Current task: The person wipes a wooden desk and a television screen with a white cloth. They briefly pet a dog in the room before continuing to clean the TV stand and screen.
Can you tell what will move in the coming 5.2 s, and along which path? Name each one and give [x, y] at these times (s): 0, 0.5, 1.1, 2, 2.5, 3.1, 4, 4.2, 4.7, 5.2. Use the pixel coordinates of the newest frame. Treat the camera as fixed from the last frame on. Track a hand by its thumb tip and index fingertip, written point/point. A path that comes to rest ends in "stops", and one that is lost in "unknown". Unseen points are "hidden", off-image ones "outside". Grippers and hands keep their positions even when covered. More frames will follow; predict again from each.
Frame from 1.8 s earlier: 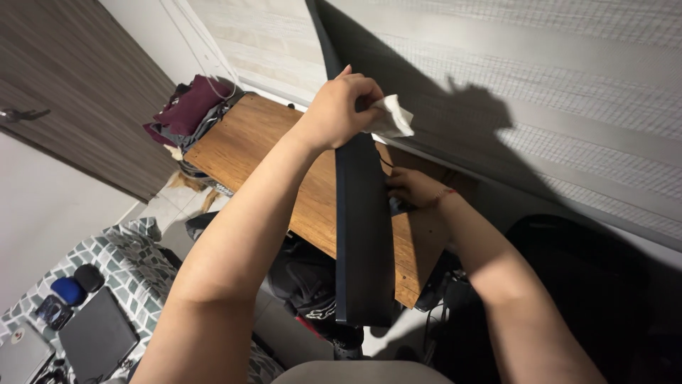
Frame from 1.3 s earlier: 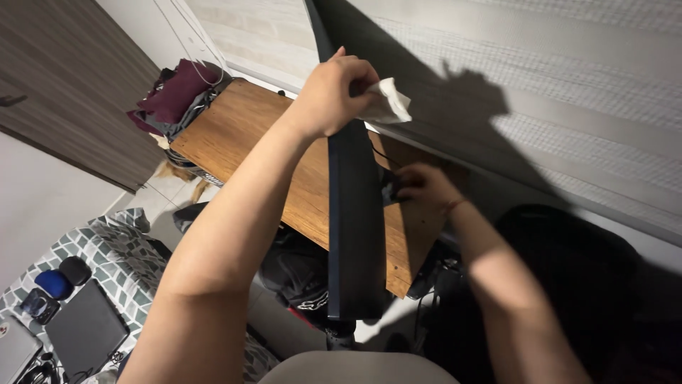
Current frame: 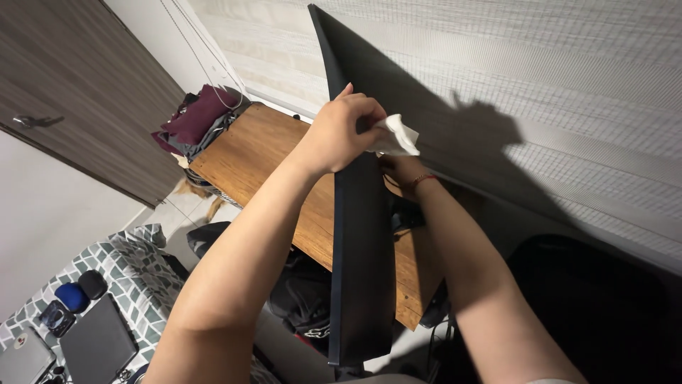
black curved monitor: [358, 197] [361, 202] [364, 201] [366, 183] [382, 184] [374, 196] [378, 178] [373, 177] [380, 173] [384, 175]
white cloth: [397, 135] [397, 141] [398, 143] [363, 107] [424, 133] [414, 167] hidden hidden hidden hidden
left hand: [382, 131]/[379, 124] [380, 136]/[379, 127] [380, 137]/[379, 128] [344, 106]/[338, 97] [363, 158]/[349, 136] [359, 178]/[345, 154] [360, 164]/[342, 123] [348, 163]/[335, 125] [357, 166]/[348, 124] [311, 215]/[314, 206]
right hand: [382, 169]/[376, 163] [384, 173]/[378, 169] [385, 173]/[379, 169] [403, 183]/[406, 164] [415, 133]/[417, 122] [414, 177]/[414, 172] [391, 209]/[391, 182] [397, 195]/[399, 181] [397, 205]/[400, 185] [393, 214]/[396, 185]

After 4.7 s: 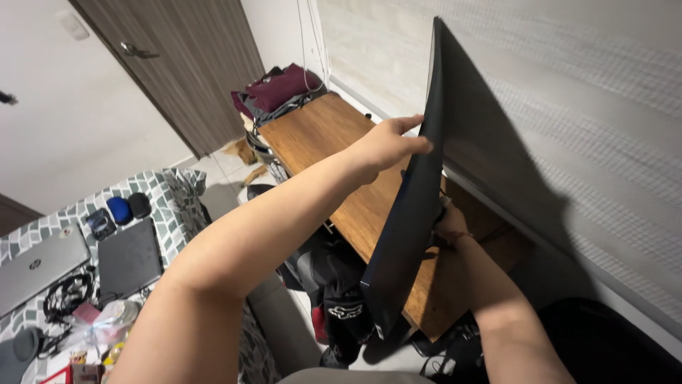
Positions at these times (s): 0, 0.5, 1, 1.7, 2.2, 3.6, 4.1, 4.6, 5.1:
black curved monitor: [419, 187] [419, 193] [422, 187] [411, 183] [402, 184] [378, 174] [376, 180] [374, 182] [360, 195]
left hand: [424, 152]/[424, 120] [353, 194]/[354, 190] [357, 178]/[360, 167] [407, 139]/[422, 115] [405, 137]/[419, 112] [395, 123]/[402, 98] [392, 116]/[402, 104] [394, 113]/[401, 103] [395, 102]/[397, 103]
right hand: [426, 217]/[435, 202] [419, 224]/[431, 201] [419, 221]/[424, 207] [414, 208]/[414, 201] [407, 193]/[400, 195] [436, 211]/[447, 191] [426, 213]/[438, 196] [419, 214]/[444, 194] [422, 219]/[451, 198]

